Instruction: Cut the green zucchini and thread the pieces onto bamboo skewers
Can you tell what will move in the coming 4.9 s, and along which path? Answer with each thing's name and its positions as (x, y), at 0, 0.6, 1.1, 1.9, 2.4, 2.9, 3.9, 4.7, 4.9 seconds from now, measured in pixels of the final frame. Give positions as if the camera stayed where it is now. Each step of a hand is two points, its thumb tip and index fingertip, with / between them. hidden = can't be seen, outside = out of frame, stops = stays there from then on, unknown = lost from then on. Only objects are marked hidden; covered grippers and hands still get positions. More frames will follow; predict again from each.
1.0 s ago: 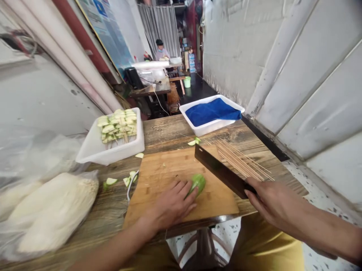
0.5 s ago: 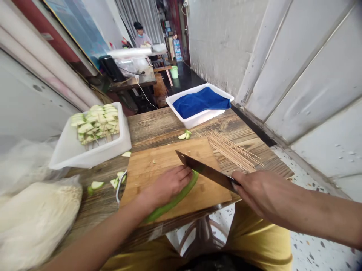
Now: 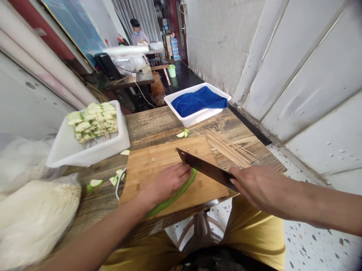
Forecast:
black cleaver with wooden handle: (210, 170) (210, 173) (209, 173) (206, 175) (206, 177) (205, 179) (202, 184) (201, 187) (199, 187)
left hand: (185, 179)/(193, 173) (186, 178)/(191, 173) (185, 180)/(190, 175) (183, 183)/(189, 177) (182, 183)/(186, 178) (179, 187)/(185, 182) (178, 189)/(184, 183) (175, 191)/(182, 184) (175, 192)/(181, 184)
right hand: (238, 182)/(239, 186) (231, 181)/(235, 188) (234, 184)/(237, 188) (233, 187)/(234, 191) (230, 189)/(236, 196) (228, 190)/(230, 194) (227, 196)/(227, 200) (225, 198)/(228, 205) (221, 197)/(224, 203)

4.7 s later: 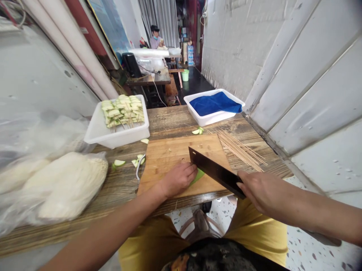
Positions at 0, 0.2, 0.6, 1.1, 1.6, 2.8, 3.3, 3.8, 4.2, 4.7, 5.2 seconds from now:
black cleaver with wooden handle: (219, 174) (217, 175) (217, 175) (216, 177) (215, 179) (213, 181) (212, 183) (210, 184) (207, 184) (207, 186) (205, 187)
left hand: (194, 176)/(198, 172) (193, 177)/(198, 172) (191, 180)/(197, 175) (192, 180)/(197, 174) (188, 181)/(192, 178) (186, 183)/(191, 180) (186, 184)/(191, 180) (183, 187)/(188, 183) (183, 187)/(189, 184) (181, 188)/(188, 184) (179, 190)/(186, 185)
right hand: (242, 184)/(244, 190) (237, 184)/(239, 189) (242, 189)/(241, 191) (243, 192)/(242, 195) (236, 189)/(237, 194) (236, 194)/(236, 197) (236, 197)/(237, 202) (232, 197)/(232, 201) (236, 201)/(235, 206) (230, 199)/(230, 203) (234, 206)/(233, 209)

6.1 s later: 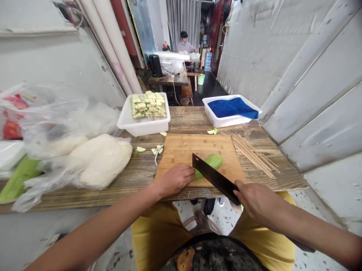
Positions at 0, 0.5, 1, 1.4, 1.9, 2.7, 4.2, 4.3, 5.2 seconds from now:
black cleaver with wooden handle: (218, 181) (217, 180) (215, 182) (214, 182) (213, 184) (210, 185) (206, 186) (204, 185) (201, 187)
left hand: (192, 180)/(196, 179) (191, 181)/(196, 179) (190, 180)/(194, 178) (187, 182)/(194, 179) (186, 182)/(193, 179) (184, 183)/(189, 181) (179, 183)/(180, 186) (178, 183)/(180, 185) (175, 183)/(181, 185)
right hand: (238, 191)/(239, 197) (238, 194)/(240, 200) (234, 194)/(236, 199) (236, 195)/(238, 203) (232, 196)/(233, 204) (231, 200)/(232, 208) (225, 200)/(226, 207) (222, 197)/(224, 204) (221, 201)/(221, 207)

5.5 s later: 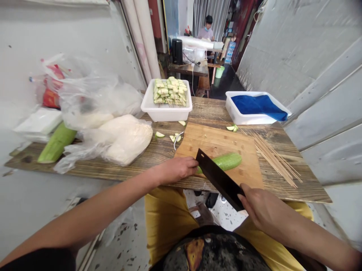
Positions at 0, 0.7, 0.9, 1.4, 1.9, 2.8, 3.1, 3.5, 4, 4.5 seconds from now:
black cleaver with wooden handle: (222, 181) (223, 180) (222, 180) (221, 182) (221, 182) (256, 158) (257, 156) (254, 156) (251, 165) (302, 151)
green zucchini half: (215, 165) (216, 164) (216, 164) (217, 164) (218, 164) (226, 163) stops
half-moon zucchini slice: hidden hidden hidden hidden hidden (249, 126) (237, 134) (233, 138) (220, 138) (211, 147)
zucchini end piece: hidden hidden hidden hidden hidden (190, 169) (162, 137) (158, 138) stops
left hand: (194, 173)/(198, 175) (196, 173)/(199, 176) (196, 174)/(199, 176) (194, 174)/(197, 177) (194, 176)/(196, 177) (192, 169)/(194, 164) (169, 138)/(169, 135) (198, 139)/(197, 130) (224, 142)/(222, 139) (214, 147)/(213, 146)
right hand: (243, 196)/(242, 202) (246, 200)/(244, 206) (245, 199)/(243, 205) (243, 198)/(240, 203) (245, 201)/(239, 206) (274, 179)/(274, 184) (275, 176)/(277, 170) (281, 170)/(272, 163) (284, 174)/(273, 168) (310, 165)/(314, 164)

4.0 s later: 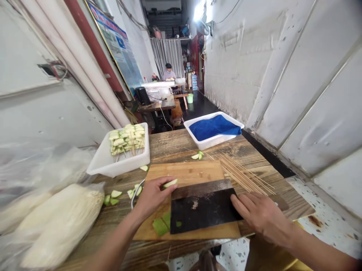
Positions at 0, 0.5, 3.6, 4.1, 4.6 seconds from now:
black cleaver with wooden handle: (208, 206) (262, 161) (248, 156) stops
green zucchini half: (164, 222) (164, 222) (164, 222) (191, 217) (192, 205)
half-moon zucchini slice: (170, 183) (171, 191) (171, 185) stops
left hand: (176, 186)/(177, 181) (174, 191)/(175, 188) unknown
right hand: (243, 205)/(233, 200) (274, 174)/(278, 171) (270, 268)/(259, 260) (257, 181)/(260, 184) (261, 174)/(260, 179)

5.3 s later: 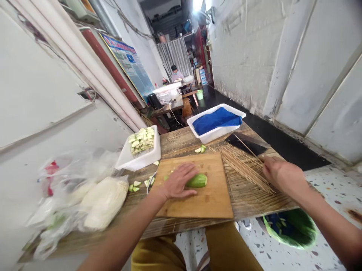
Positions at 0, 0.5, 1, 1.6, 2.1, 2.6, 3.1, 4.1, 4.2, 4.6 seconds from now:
bamboo skewer: (251, 151) (233, 183) (228, 184) (229, 186) (228, 182) (229, 181) (228, 189) (205, 192) (193, 195) (168, 205)
pale zucchini slice: hidden hidden hidden hidden hidden hidden (200, 176) (181, 165) (173, 172) (153, 189)
left hand: (196, 192)/(200, 170) (206, 185)/(207, 177) (205, 182)/(205, 173) (204, 182)/(207, 171) (207, 174)/(207, 162) (206, 180)/(200, 177) (205, 180)/(206, 169) (177, 165)/(177, 164) (169, 172)/(170, 171) (149, 188)/(152, 187)
right hand: (265, 165)/(267, 166) (239, 193)/(238, 191) (232, 193)/(233, 189) (234, 192)/(232, 190) (236, 192)/(233, 190) (241, 196)/(237, 190) (239, 204)/(234, 198) (217, 212)/(214, 211) (205, 215)/(204, 213) (179, 223)/(177, 215)

